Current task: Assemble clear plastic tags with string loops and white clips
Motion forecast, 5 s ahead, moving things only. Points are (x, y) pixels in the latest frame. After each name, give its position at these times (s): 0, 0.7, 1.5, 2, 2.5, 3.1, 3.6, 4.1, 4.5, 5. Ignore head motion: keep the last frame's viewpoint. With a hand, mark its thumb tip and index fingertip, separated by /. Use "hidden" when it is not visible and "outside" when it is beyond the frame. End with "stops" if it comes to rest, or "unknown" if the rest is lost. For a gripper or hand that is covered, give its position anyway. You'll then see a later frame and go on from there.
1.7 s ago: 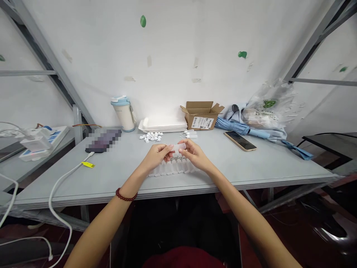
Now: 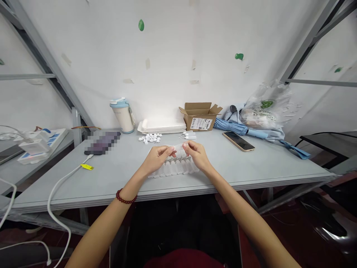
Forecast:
clear plastic tag with string loop: (180, 149) (178, 152) (179, 148) (192, 137) (193, 140) hidden hidden hidden hidden (193, 141)
small white clip: hidden hidden hidden hidden hidden hidden hidden (157, 138) (161, 138) (167, 149)
left hand: (174, 148)/(176, 156) (174, 151)/(172, 160) (174, 149)/(174, 149) (166, 145)/(167, 144) (165, 145)/(167, 145) (151, 141)/(154, 141) (158, 139)/(159, 141) (158, 140)/(159, 142) (162, 139)/(161, 139) (170, 150)/(167, 148)
right hand: (183, 144)/(187, 153) (181, 147)/(188, 157) (183, 143)/(187, 154) (194, 135)/(193, 137) (193, 141)/(191, 139) (191, 143)/(190, 145) (189, 149)/(191, 151) (188, 150)/(192, 153) (188, 142)/(192, 146) (181, 150)/(182, 154)

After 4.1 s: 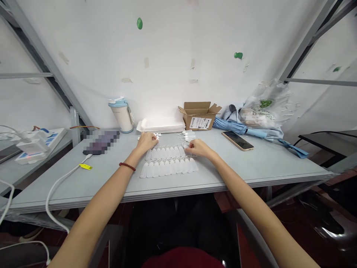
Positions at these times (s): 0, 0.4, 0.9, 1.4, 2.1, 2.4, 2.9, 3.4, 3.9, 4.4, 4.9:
clear plastic tag with string loop: (186, 150) (188, 144) (181, 148) (176, 150) (175, 152) (176, 152) (177, 149) (178, 151) (176, 152) (178, 152) (180, 148)
small white clip: (156, 138) (160, 138) (166, 148) (170, 149) (172, 152) (173, 149) stops
left hand: (157, 140)/(158, 142) (161, 138)/(160, 138) (168, 150)/(166, 148) (172, 151)/(171, 150) (175, 148)/(170, 162) (175, 149)/(174, 158) (176, 147)/(175, 159) (178, 153)/(177, 153) (175, 147)/(173, 161) (177, 153)/(178, 150) (175, 148)/(173, 158)
right hand: (187, 150)/(191, 152) (187, 142)/(191, 145) (180, 149)/(181, 153) (179, 149)/(181, 158) (178, 147)/(176, 152) (176, 149)/(175, 151) (177, 145)/(178, 148) (178, 144)/(180, 148) (177, 146)/(179, 150) (179, 143)/(182, 149) (177, 147)/(178, 148)

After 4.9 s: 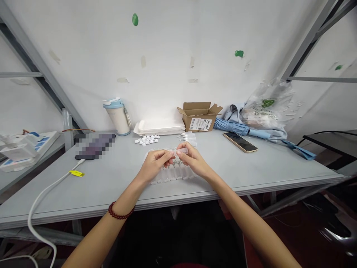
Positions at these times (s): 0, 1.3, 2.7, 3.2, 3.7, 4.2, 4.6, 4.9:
clear plastic tag with string loop: (180, 152) (175, 155) (177, 154) (177, 152) (190, 143) (192, 142) stops
small white clip: (175, 153) (174, 154) (173, 153) (173, 150) (185, 142) (187, 141) hidden hidden
left hand: (174, 152)/(173, 163) (176, 154)/(175, 163) (175, 153)/(171, 166) (170, 152)/(170, 154) (138, 144)/(139, 146) (139, 147)/(141, 149) (138, 148)/(147, 140) (140, 147)/(148, 148)
right hand: (176, 151)/(178, 152) (181, 147)/(179, 152) (181, 147)/(177, 152) (183, 145)/(181, 150) (189, 145)/(190, 142) (196, 143)/(193, 141) (181, 146)/(179, 148) (179, 148)/(180, 153)

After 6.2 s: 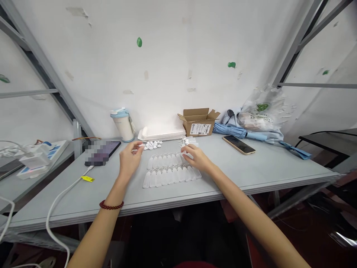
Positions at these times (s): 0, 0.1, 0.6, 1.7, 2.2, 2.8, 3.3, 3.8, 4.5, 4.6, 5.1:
clear plastic tag with string loop: (185, 156) (181, 153) (173, 156) (175, 160) (177, 159) (176, 160) (177, 160) (176, 159) (177, 160) stops
small white clip: (142, 146) (154, 149) (169, 153) (172, 157) (174, 157) (172, 158) (173, 158) stops
left hand: (145, 146)/(143, 144) (157, 149)/(155, 147) (170, 153)/(170, 152) (175, 156)/(169, 157) (177, 158)/(166, 159) (174, 154)/(173, 157) (176, 159)/(170, 157) (175, 153)/(173, 161) (177, 157)/(175, 167) (178, 158)/(176, 165) (178, 161)/(176, 161)
right hand: (184, 155)/(180, 155) (182, 159)/(177, 159) (178, 163)/(173, 167) (183, 160)/(180, 166) (185, 157)/(183, 160) (184, 159)/(181, 162) (184, 160)/(182, 164) (185, 159)/(183, 164) (184, 158)/(183, 162) (183, 156)/(182, 160) (181, 152)/(180, 155)

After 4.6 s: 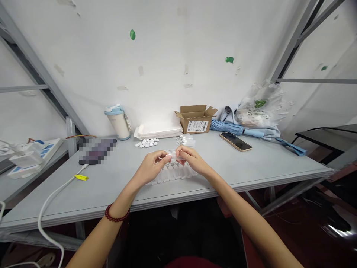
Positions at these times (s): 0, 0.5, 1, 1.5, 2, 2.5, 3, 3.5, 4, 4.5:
clear plastic tag with string loop: (173, 156) (176, 155) (174, 156) (175, 157) (175, 155) (177, 157) (188, 145) (190, 144) stops
small white clip: (170, 156) (171, 156) (169, 154) (170, 156) (170, 155) (173, 157) (183, 144) (185, 145) stops
left hand: (173, 156)/(172, 162) (174, 158)/(172, 159) (170, 154)/(169, 161) (171, 153)/(171, 165) (172, 154)/(173, 164) (173, 157)/(168, 168) (155, 152)/(156, 152) (139, 150)/(139, 153) (141, 149)/(143, 147) (139, 150)/(141, 148)
right hand: (179, 153)/(178, 157) (176, 149)/(176, 153) (176, 153)/(174, 156) (176, 153)/(175, 156) (176, 152)/(177, 156) (176, 152)/(176, 156) (187, 144)/(184, 143) (191, 146)/(188, 144) (192, 149)/(190, 145) (193, 145)/(193, 145)

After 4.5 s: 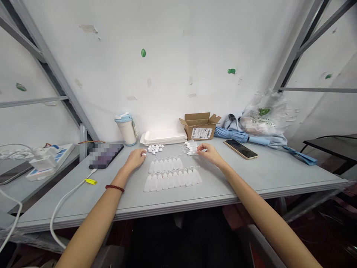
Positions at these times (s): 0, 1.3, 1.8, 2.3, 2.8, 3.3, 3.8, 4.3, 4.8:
clear plastic tag with string loop: (180, 163) (180, 163) (180, 163) (180, 163) (181, 162) (186, 153) (179, 161) stops
small white clip: (144, 154) (148, 163) (146, 163) (146, 159) (145, 157) (155, 151) (172, 156) (174, 159) (176, 162)
left hand: (145, 155)/(146, 154) (148, 164)/(147, 165) (148, 164)/(147, 165) (148, 161)/(147, 162) (148, 158)/(147, 158) (159, 150)/(157, 152) (175, 156)/(173, 156) (177, 160)/(175, 159) (177, 158)/(178, 166)
right hand: (197, 152)/(198, 152) (199, 147)/(203, 149) (196, 150)/(199, 151) (182, 161)/(178, 164) (181, 159)/(182, 166) (188, 157)/(187, 157) (181, 165)/(183, 164) (183, 161)/(185, 162) (181, 157)/(183, 160)

